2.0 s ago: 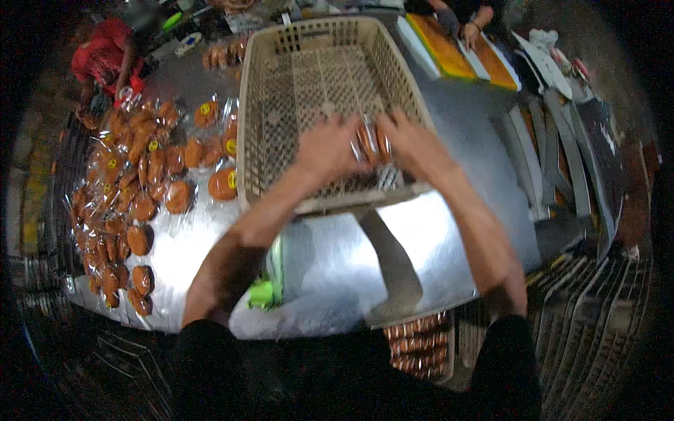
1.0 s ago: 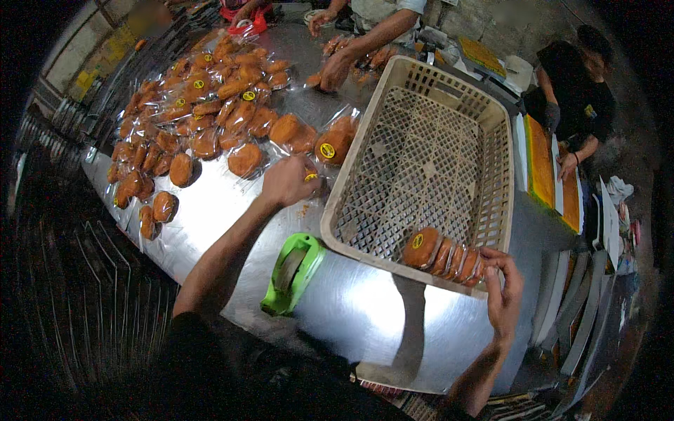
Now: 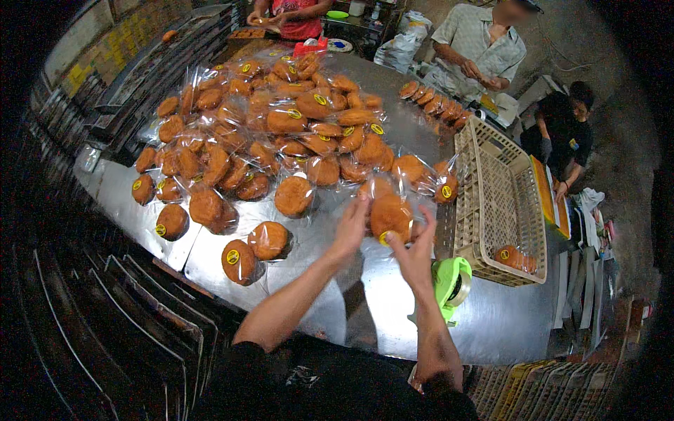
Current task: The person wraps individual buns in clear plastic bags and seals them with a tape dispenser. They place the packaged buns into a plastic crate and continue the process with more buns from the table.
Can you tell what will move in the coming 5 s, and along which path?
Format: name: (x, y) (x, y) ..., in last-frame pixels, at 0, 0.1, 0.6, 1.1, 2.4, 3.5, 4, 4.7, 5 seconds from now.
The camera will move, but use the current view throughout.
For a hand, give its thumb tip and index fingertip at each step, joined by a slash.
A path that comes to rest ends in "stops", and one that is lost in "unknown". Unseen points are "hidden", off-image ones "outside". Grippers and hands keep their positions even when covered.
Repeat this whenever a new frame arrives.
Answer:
bun in clear bag: (391, 219) (394, 231) (445, 320) (494, 330) (436, 292) (413, 333) (435, 281) stops
bun in clear bag: (376, 191) (376, 191) (376, 191) (376, 191) (376, 191) (376, 191) (376, 191) (375, 242) (376, 264)
left hand: (365, 193)/(365, 190) (377, 204)/(378, 202) (438, 288)/(438, 295) (497, 314)/(490, 306) (434, 269)/(417, 269) (421, 315)/(408, 311) (437, 285)/(429, 271) (373, 246)/(364, 229) (358, 220)/(368, 227)
right hand: (389, 236)/(414, 209) (410, 241)/(420, 226) (486, 318)/(482, 318) (522, 317)/(521, 315) (464, 302)/(468, 299) (420, 323)/(435, 307) (468, 305)/(476, 292) (386, 265)/(398, 237) (387, 274)/(405, 252)

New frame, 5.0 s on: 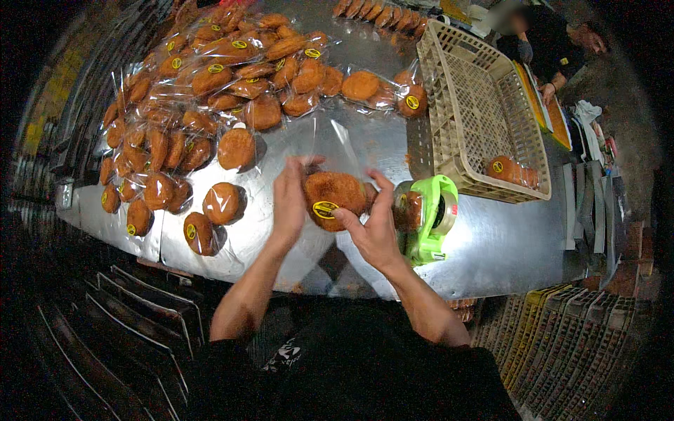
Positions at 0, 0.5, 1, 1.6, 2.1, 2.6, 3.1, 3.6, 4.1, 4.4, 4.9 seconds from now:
bun in clear bag: (336, 200) (411, 282) (430, 294) (366, 302) (376, 286) (402, 265) (383, 260) (384, 265) (376, 214) (391, 208) hidden
left hand: (288, 157)/(314, 161) (399, 261)/(398, 252) (430, 275)/(422, 263) (371, 272)/(357, 231) (388, 265)/(375, 224) (401, 241)/(379, 247) (382, 238)/(359, 243) (385, 247)/(361, 248) (387, 211)/(377, 191) (390, 194)/(393, 194) (296, 157)/(306, 158)
right hand: (344, 211)/(361, 181) (469, 266)/(467, 263) (481, 286)/(485, 271) (385, 284)/(385, 279) (395, 276)/(397, 276) (437, 260)/(446, 248) (436, 242)/(436, 248) (387, 269)/(405, 250) (414, 227)/(421, 214) (420, 197)/(422, 190) (311, 78)/(328, 86)

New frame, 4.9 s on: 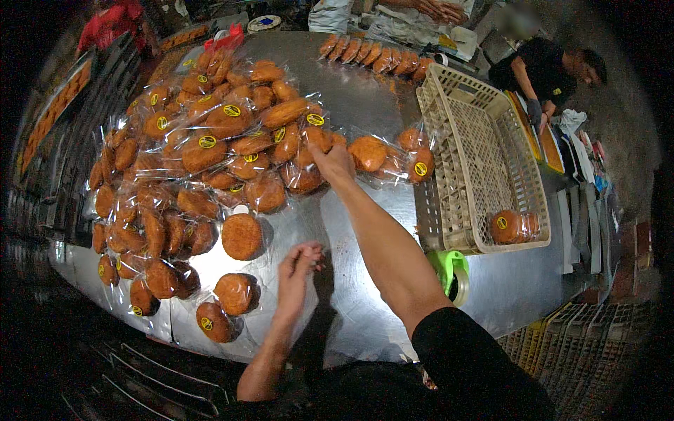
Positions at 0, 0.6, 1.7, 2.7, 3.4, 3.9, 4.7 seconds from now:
bun in clear bag: (319, 141) (442, 322) (490, 396) (440, 366) (422, 359) (416, 371) (399, 274)
left hand: (310, 249)/(317, 245) (419, 312)/(415, 288) (472, 357)/(466, 350) (436, 334)/(416, 342) (406, 328)/(387, 334) (414, 342)/(398, 348) (406, 286)/(391, 258)
right hand: (312, 145)/(330, 150) (441, 320)/(484, 296) (501, 360)/(506, 347) (448, 332)/(450, 327) (451, 315)/(445, 321) (420, 349)/(435, 329) (480, 407)/(464, 403)

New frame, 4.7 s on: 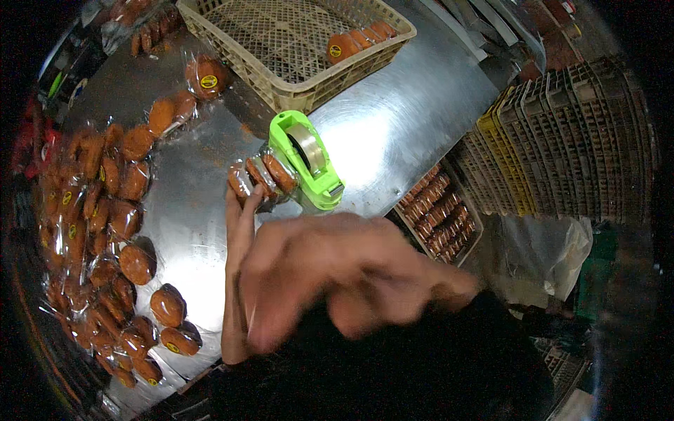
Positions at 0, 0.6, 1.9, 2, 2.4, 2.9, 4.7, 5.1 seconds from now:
bun in clear bag: (161, 116) (161, 116) (156, 123) (166, 152) (218, 231) (314, 286) (269, 278) (302, 249)
left hand: (261, 187)/(242, 173) (250, 183)/(233, 179) (183, 145)/(149, 140) (194, 149)/(162, 137) (162, 221)/(180, 188) (236, 246)/(247, 231) (203, 236)/(204, 247) (218, 224)/(204, 221)
right hand: (308, 319)/(276, 320) outside (167, 128)/(173, 121) (165, 145)/(168, 132) (233, 208)/(233, 174) (338, 205)/(332, 198) (228, 230)/(232, 225) (320, 162)/(330, 163)

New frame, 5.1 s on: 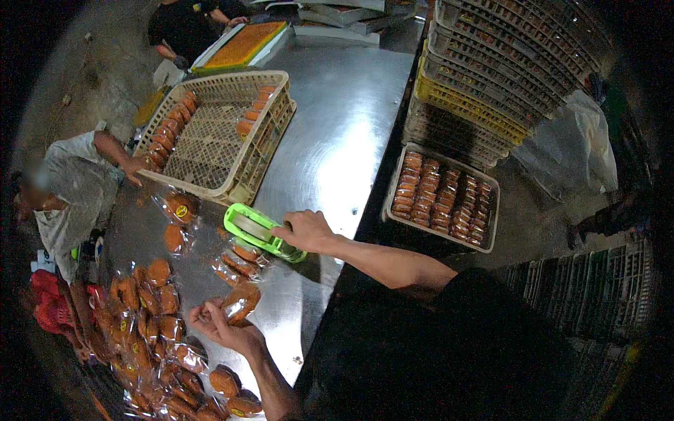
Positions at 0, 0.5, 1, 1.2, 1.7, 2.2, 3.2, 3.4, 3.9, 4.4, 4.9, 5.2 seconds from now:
bun in clear bag: (241, 301) (247, 293) (255, 300) (258, 294) (246, 298) (231, 306) (227, 289) stops
bun in clear bag: hidden hidden (173, 283) (173, 283) (173, 283) (173, 283) (173, 283) (173, 283) (173, 283) (168, 291) (317, 280) (397, 328)
left hand: (206, 305)/(198, 306) (216, 296)/(208, 300) (225, 296)/(221, 301) (230, 287)/(225, 292) (234, 282)/(229, 283) (209, 313)/(208, 298) (242, 284)/(221, 285) (238, 286)/(219, 282) (176, 285)/(162, 299) (180, 292)/(153, 295) (263, 263)/(269, 234) (326, 340)/(333, 317)
right hand: (271, 231)/(286, 225) (255, 232)/(268, 232) (285, 250)/(299, 251) (285, 244)/(297, 250) (242, 280)/(247, 277) (232, 308)/(226, 281) outside outside (249, 314)/(238, 311) (218, 319)/(211, 297) (327, 276)/(332, 256) (420, 316)/(418, 303)

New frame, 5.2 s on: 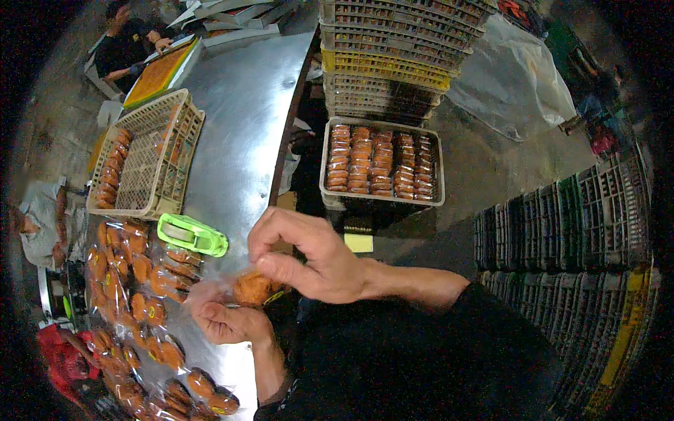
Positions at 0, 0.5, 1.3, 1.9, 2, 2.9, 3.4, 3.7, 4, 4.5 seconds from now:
bun in clear bag: (256, 287) (367, 261) (286, 310) (175, 290) (160, 288) (170, 307) (201, 293) (186, 296) (174, 297) (176, 303)
left hand: (199, 304)/(217, 287) (340, 259)/(331, 253) (240, 302)/(195, 296) (160, 286)/(156, 286) (149, 281)/(149, 284) (152, 303)/(152, 318) (178, 292)/(181, 303) (167, 291)/(171, 300) (162, 310)/(162, 303) (189, 299)/(185, 299)
right hand: (258, 269)/(261, 257) (381, 233)/(380, 229) (275, 306)/(254, 304) (164, 281)/(161, 272) (152, 273)/(155, 267) (193, 233)/(210, 229) (212, 275)/(220, 274) (175, 291)/(170, 277) (172, 297)/(175, 285) (173, 299)/(174, 288)

